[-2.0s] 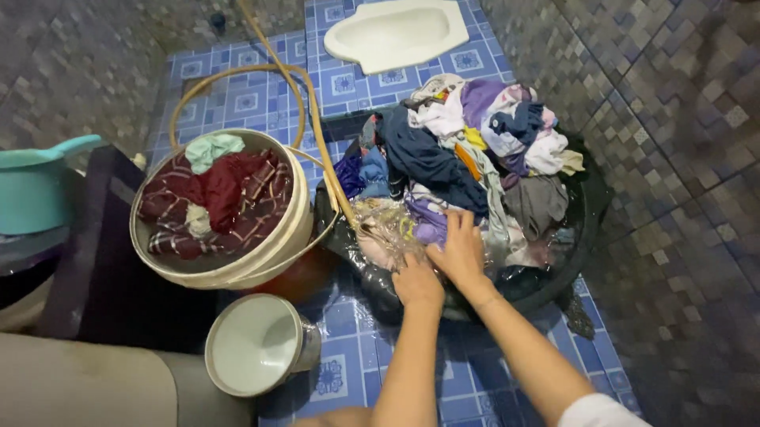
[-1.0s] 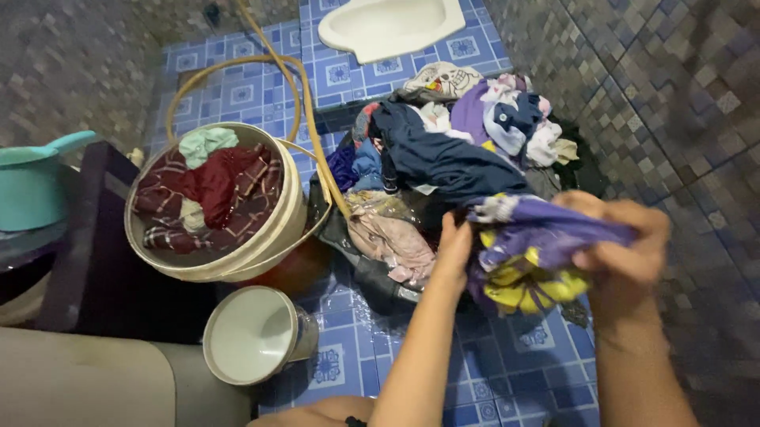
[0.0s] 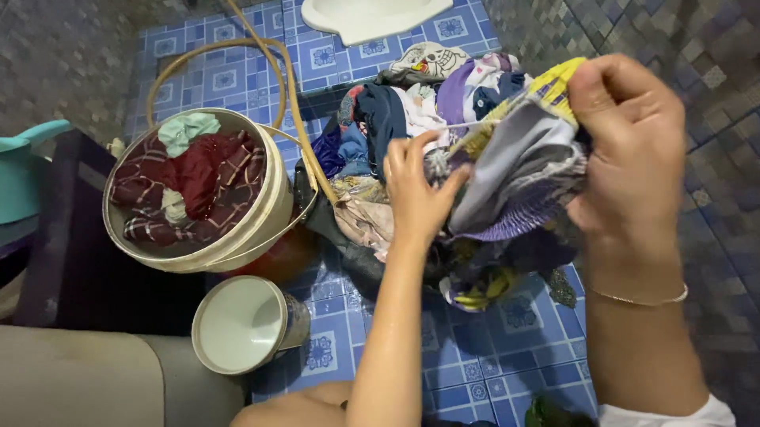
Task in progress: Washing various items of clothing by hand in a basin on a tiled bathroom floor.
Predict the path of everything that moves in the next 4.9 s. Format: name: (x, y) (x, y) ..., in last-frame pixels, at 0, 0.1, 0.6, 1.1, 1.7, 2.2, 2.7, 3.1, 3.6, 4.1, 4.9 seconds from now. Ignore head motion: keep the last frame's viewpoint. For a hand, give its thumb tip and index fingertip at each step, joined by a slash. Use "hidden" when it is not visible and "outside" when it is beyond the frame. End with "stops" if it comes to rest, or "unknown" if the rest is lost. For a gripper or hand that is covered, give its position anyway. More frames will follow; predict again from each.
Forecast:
purple shorts with yellow flowers: (517, 184) (513, 195) (468, 252) (457, 266) (516, 184) (467, 187) (648, 247) (461, 135) (493, 178) (497, 201) (188, 128)
left hand: (461, 171)/(429, 139) (451, 204)/(428, 175) (417, 211)/(410, 211) (420, 216)/(412, 213) (414, 152)/(395, 137) (455, 167)/(450, 138) (566, 199)/(552, 150) (354, 149)/(378, 176) (434, 164)/(456, 164) (458, 177)/(464, 168) (113, 152)/(119, 153)
right hand: (586, 68)/(568, 84) (578, 89)/(564, 95) (442, 230)/(452, 215) (446, 218)/(446, 215) (654, 114)/(644, 96) (453, 252)/(502, 165) (477, 182)/(497, 145) (507, 109)/(514, 95) (545, 159)/(528, 150) (507, 172)/(485, 169) (242, 104)/(209, 107)

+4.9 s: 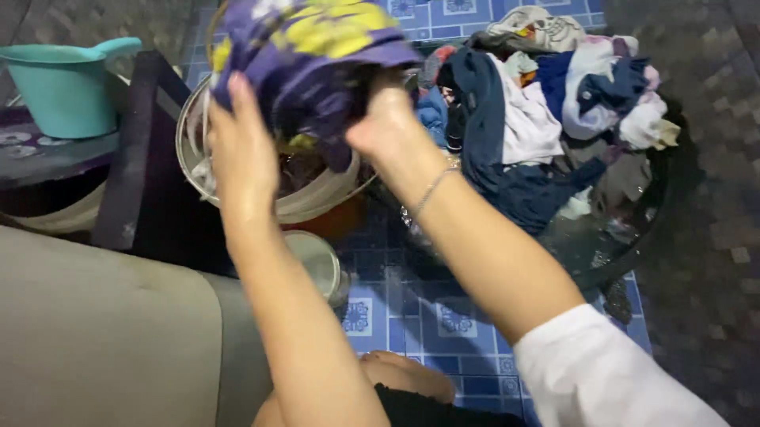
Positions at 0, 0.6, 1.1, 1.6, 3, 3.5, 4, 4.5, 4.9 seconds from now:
purple shorts with yellow flowers: (311, 65) (302, 114) (313, 125) stops
navy blue garment: (499, 148) (499, 148) (499, 148) (528, 128) (510, 124) (703, 121) (586, 128) (526, 129) (656, 96)
left hand: (237, 81)/(229, 82) (350, 108)/(279, 93) (567, 217)/(575, 175) (517, 201)/(532, 180) (475, 194)/(475, 185) (601, 80)/(598, 102) (546, 192)/(543, 162) (494, 223)/(503, 200) (578, 175)/(572, 130)
right hand: (369, 45)/(329, 43) (389, 154)/(387, 107) (552, 221)/(568, 179) (533, 219)/(547, 198) (489, 224)/(480, 191) (718, 139)/(728, 125) (577, 193)/(581, 172) (520, 230)/(508, 202) (650, 124)/(641, 103)

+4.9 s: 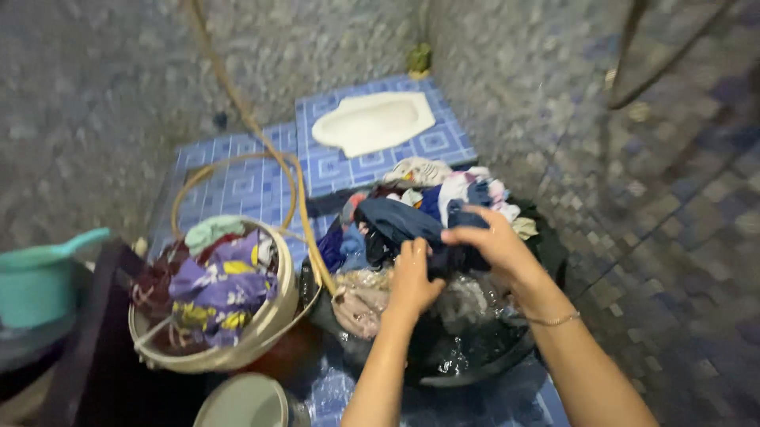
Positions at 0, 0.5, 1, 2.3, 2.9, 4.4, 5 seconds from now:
navy blue garment: (422, 231) (475, 226) (449, 269) (451, 294) (442, 279) (420, 278) (448, 249)
left hand: (439, 281)/(425, 248) (437, 216)/(439, 193) (428, 319)/(419, 308) (444, 265)/(440, 260) (381, 257)/(379, 239) (390, 301)/(384, 285) (447, 243)/(437, 231)
right hand: (449, 242)/(446, 227) (509, 145)/(506, 138) (439, 332)/(432, 297) (456, 281)/(458, 267) (471, 249)/(487, 238) (480, 303)/(478, 289) (428, 303)/(469, 256)

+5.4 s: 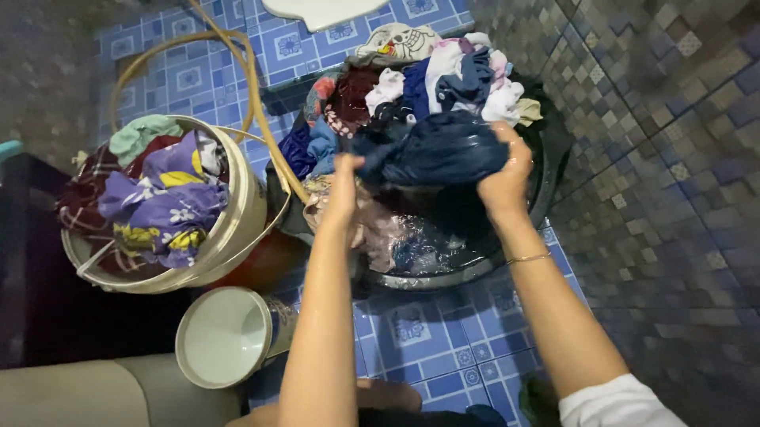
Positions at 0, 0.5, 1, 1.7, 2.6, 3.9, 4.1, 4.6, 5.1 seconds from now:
navy blue garment: (433, 152) (463, 194) (435, 191) (70, 220) (121, 191) stops
maroon and white garment: (415, 137) (415, 137) (415, 137) hidden (412, 169) (431, 203) (417, 208) (398, 212) (442, 196)
left hand: (358, 158)/(364, 159) (414, 171)/(439, 174) (415, 178)/(415, 166) (132, 204)/(106, 192) (424, 223)/(411, 207) (431, 199)/(436, 176) (424, 253)/(429, 232) (390, 192)/(412, 204) (414, 164)/(441, 182)
right hand: (471, 155)/(485, 130) (483, 175)/(473, 162) (450, 169)/(431, 166) (141, 204)/(132, 182) (427, 220)/(422, 196) (442, 192)/(432, 167) (427, 243)/(426, 228) (384, 237)/(391, 229) (444, 152)/(465, 169)

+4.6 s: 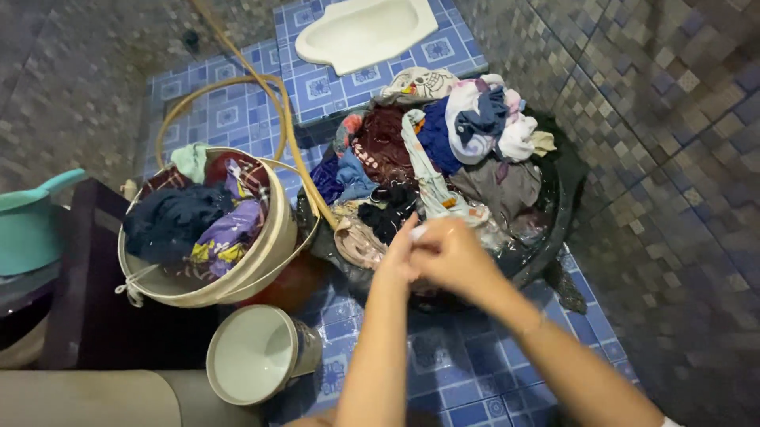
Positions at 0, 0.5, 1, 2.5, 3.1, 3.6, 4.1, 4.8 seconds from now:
maroon and white garment: (425, 237) (468, 222) (441, 228) (302, 179) (167, 229) (167, 253) stops
pale mint garment with orange print: (432, 180) (432, 180) (432, 180) (432, 180) (432, 180) (432, 180) (443, 209) (485, 203)
left hand: (417, 218)/(438, 230) (442, 191)/(467, 208) (415, 216)/(438, 231) (247, 169)/(225, 173) (234, 205)/(181, 203) (439, 261)/(434, 248) (440, 251)/(441, 221) (454, 212)/(449, 193)
right hand: (415, 260)/(422, 251) (471, 181)/(491, 196) (445, 232)/(454, 222) (291, 145)/(283, 152) (256, 204)/(255, 194) (454, 265)/(452, 235) (464, 259)/(465, 243) (503, 201)/(508, 175)

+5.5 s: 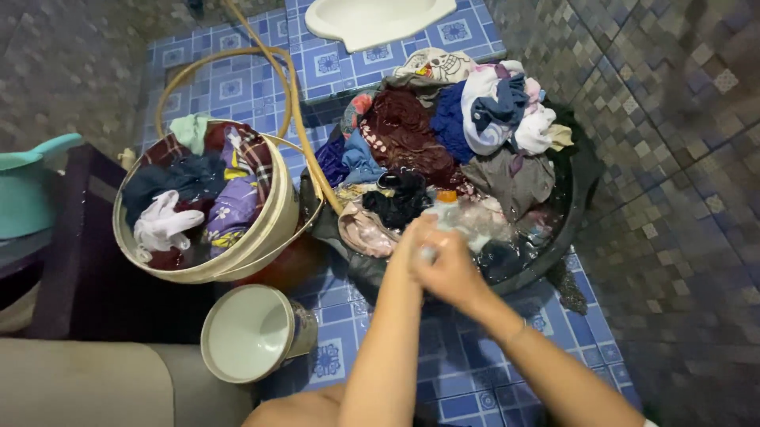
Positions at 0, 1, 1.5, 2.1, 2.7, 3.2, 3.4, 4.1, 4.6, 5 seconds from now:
pale mint garment with orange print: (442, 231) (250, 135) (165, 201) (196, 215) stops
pale pink garment: (366, 230) (366, 230) (366, 230) (366, 230) (390, 235) (478, 260) (465, 251) (458, 252) (452, 257) (458, 241)
small black garment: (398, 199) (398, 199) (398, 199) (398, 199) (398, 199) (483, 201) (470, 214) (461, 214) (461, 214) hidden
left hand: (442, 212)/(462, 216) (244, 133)/(186, 126) (216, 218)/(187, 197) (312, 197)/(295, 182) (458, 235)/(451, 227) (467, 213)/(469, 195) (448, 248)/(446, 225) (454, 260)/(449, 237) (450, 264)/(442, 242) (445, 225)/(440, 208)
right hand: (419, 255)/(425, 241) (280, 113)/(256, 114) (196, 201)/(191, 194) (346, 226)/(347, 193) (456, 236)/(459, 233) (473, 213)/(488, 214) (454, 239)/(464, 234) (468, 248)/(475, 248) (464, 236)/(468, 231) (474, 220)/(492, 227)

